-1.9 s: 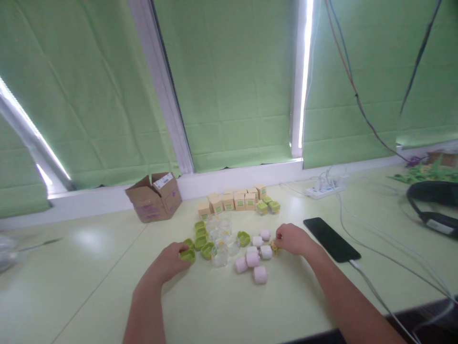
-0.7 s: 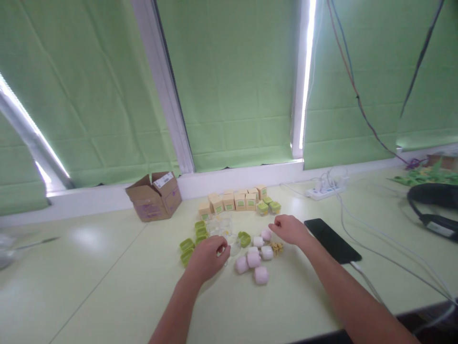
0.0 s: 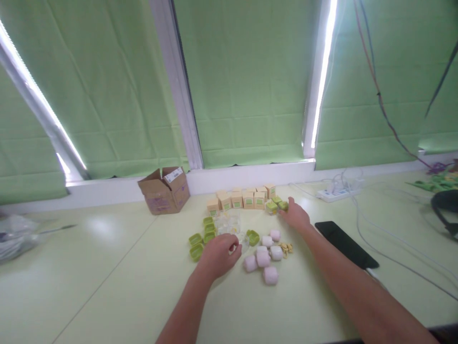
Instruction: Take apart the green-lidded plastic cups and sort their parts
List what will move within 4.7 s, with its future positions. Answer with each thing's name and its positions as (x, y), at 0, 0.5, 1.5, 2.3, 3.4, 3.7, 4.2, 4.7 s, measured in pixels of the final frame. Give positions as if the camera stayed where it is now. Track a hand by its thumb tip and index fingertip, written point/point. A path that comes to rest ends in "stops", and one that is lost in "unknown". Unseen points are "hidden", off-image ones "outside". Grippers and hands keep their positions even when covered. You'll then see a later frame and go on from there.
green plastic lid: (283, 204) (284, 207) (252, 244) (255, 247) (263, 235) (264, 234) (263, 236) (262, 241)
clear plastic cup: (282, 210) (284, 213) (250, 254) (246, 252) (231, 247) (231, 253) (231, 253) (228, 248)
left hand: (238, 246)/(236, 252) (238, 246)/(236, 253) (249, 259)/(252, 241) (254, 262)/(255, 242) (227, 253)/(231, 236) (232, 264)/(236, 246) (231, 264)/(238, 245) (231, 257)/(233, 239)
right hand: (282, 210)/(290, 201) (282, 212)/(289, 209) (251, 254)/(255, 242) (260, 244)/(256, 246) (271, 230)/(265, 229) (272, 228)/(266, 228) (271, 229)/(265, 231) (267, 233)/(263, 238)

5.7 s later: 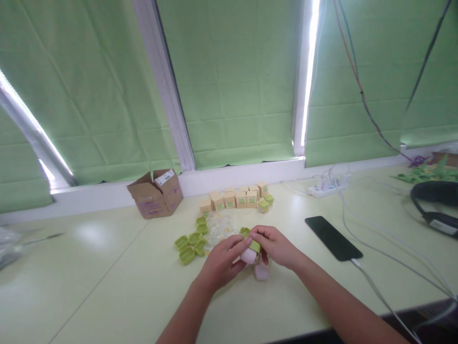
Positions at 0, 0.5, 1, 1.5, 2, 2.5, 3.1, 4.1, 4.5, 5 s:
green plastic lid: (254, 247) (244, 243) (240, 245) (241, 245) (240, 245) (239, 246) (241, 244) (243, 243) (243, 244) (243, 248)
pale pink cylinder: (248, 255) (246, 249) (247, 246) (249, 246) (247, 249) (247, 249) (254, 234) (276, 230) stops
left hand: (245, 258)/(253, 242) (246, 258)/(245, 237) (245, 259)/(246, 235) (240, 249)/(246, 237) (237, 252)/(244, 242) (237, 252)/(244, 243) (241, 254)/(242, 236) (242, 253)/(243, 235) (242, 254)/(243, 236) (244, 256)/(246, 238)
right hand: (250, 234)/(250, 243) (250, 247)/(246, 233) (246, 259)/(240, 236) (245, 260)/(240, 237) (245, 256)/(240, 244) (244, 255)/(242, 244) (252, 241)/(251, 228) (277, 232)/(277, 231) (276, 227)/(274, 218) (249, 249)/(246, 249)

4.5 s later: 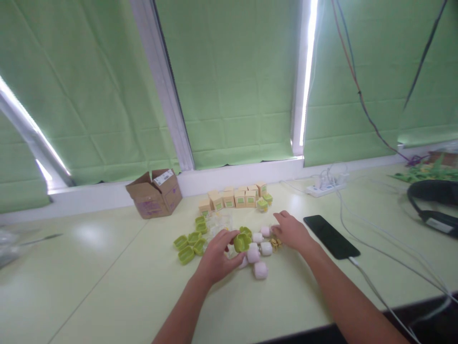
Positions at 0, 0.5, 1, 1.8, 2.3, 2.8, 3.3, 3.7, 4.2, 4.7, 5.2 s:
green plastic lid: (241, 243) (242, 247) (243, 248) (243, 248) (243, 248) (243, 250) (243, 250) (243, 250) (234, 244) (223, 252) (224, 260)
small gold knob: hidden hidden hidden hidden hidden hidden hidden hidden (260, 231) (272, 230) (275, 237)
left hand: (240, 253)/(241, 235) (242, 255)/(244, 237) (245, 258)/(248, 238) (246, 259)/(247, 238) (246, 259)/(247, 238) (248, 261)/(247, 240) (248, 261)/(248, 241) (245, 261)/(248, 242) (233, 253)/(233, 235) (223, 259)/(223, 247) (219, 269)/(224, 253)
right hand: (275, 226)/(273, 217) (247, 248)/(245, 249) (248, 248)/(247, 251) (246, 248)/(247, 249) (246, 247)/(247, 247) (246, 249)/(250, 251) (247, 249)/(251, 251) (251, 252)/(251, 252) (264, 232)/(262, 234) (275, 229)/(275, 235) (279, 237)/(279, 243)

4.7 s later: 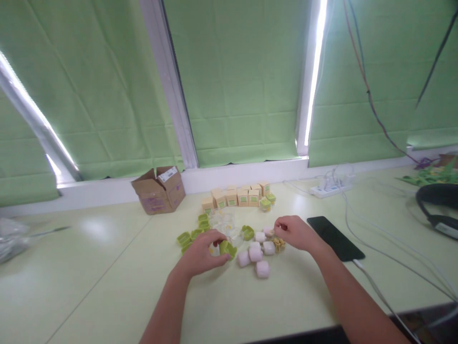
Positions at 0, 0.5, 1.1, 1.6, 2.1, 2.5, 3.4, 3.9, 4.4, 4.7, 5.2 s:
green plastic lid: (228, 249) (228, 257) (224, 257) (227, 262) (228, 266) stops
small gold knob: (276, 229) (278, 237) (277, 239) hidden hidden hidden hidden hidden hidden hidden hidden
green plastic lid: (266, 202) (266, 202) (266, 202) (266, 202) (266, 202) (266, 202) (263, 202) (262, 201) (241, 223) (241, 236) (245, 257)
clear plastic cup: (266, 207) (266, 207) (266, 207) (266, 207) (266, 207) (266, 207) (262, 207) (262, 207) (239, 231) (240, 246) (237, 260)
left hand: (226, 256)/(226, 245) (222, 266)/(227, 251) (220, 266)/(223, 251) (220, 270)/(220, 257) (224, 242)/(223, 248) (236, 246)/(234, 254) (235, 246)/(231, 253) (234, 244)/(230, 251) (240, 247)/(232, 239) (238, 251)/(237, 239) (243, 270)/(239, 260)
right hand: (278, 229)/(279, 235) (282, 237)/(282, 242) (280, 238)/(279, 242) (275, 232)/(280, 237) (272, 223)/(278, 233) (265, 224)/(271, 233) (261, 207)/(270, 206) (260, 206)/(268, 206) (241, 229)/(252, 226) (241, 244)/(252, 239) (248, 253)/(261, 258)

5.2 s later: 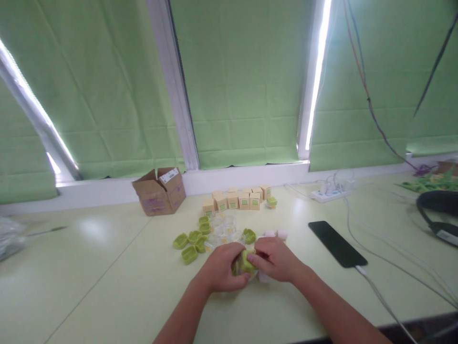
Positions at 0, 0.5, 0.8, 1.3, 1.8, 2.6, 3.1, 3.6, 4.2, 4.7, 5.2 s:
green plastic lid: (248, 261) (249, 264) (253, 257) (265, 240) (269, 234) (268, 235) (258, 252) (253, 246) (243, 247) stops
clear plastic cup: (240, 265) (241, 269) (246, 270) (245, 268) (250, 279) (251, 286) stops
white cylinder: hidden hidden hidden (260, 248) (263, 241) (263, 240) (253, 262) (248, 254) (249, 248) stops
left hand: (245, 275)/(241, 264) (248, 278)/(243, 268) (248, 275)/(240, 268) (242, 281)/(244, 263) (251, 296)/(248, 273) (247, 276)/(246, 255) (244, 260)/(253, 243) (242, 263)/(250, 241) (244, 260)/(248, 240) (240, 253)/(247, 238) (242, 251)/(248, 238)
right hand: (250, 258)/(263, 263) (251, 258)/(262, 266) (257, 249)/(262, 259) (270, 230)/(270, 240) (274, 224)/(274, 235) (270, 224)/(273, 239) (254, 240)/(259, 255) (258, 237)/(256, 246) (248, 260)/(245, 239) stops

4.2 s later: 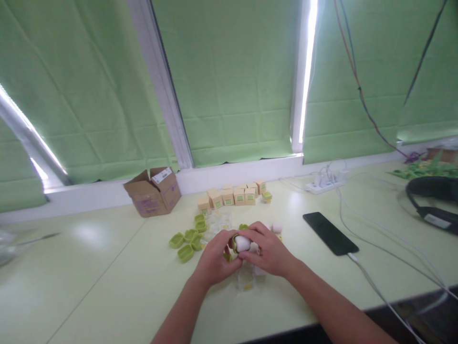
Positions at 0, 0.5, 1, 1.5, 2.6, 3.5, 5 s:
white cylinder: (243, 244) (244, 245) (245, 245) (243, 246) (254, 230) (286, 233) (288, 235)
left hand: (238, 256)/(241, 236) (234, 249)/(241, 234) (236, 247)/(242, 234) (235, 248)/(244, 241) (237, 248)/(237, 229) (236, 247)/(235, 229) (243, 257)/(248, 237)
right hand: (242, 256)/(238, 236) (243, 256)/(237, 235) (241, 256)/(237, 235) (241, 253)/(238, 240) (251, 238)/(251, 223) (283, 225)/(290, 229) (247, 248)/(248, 248)

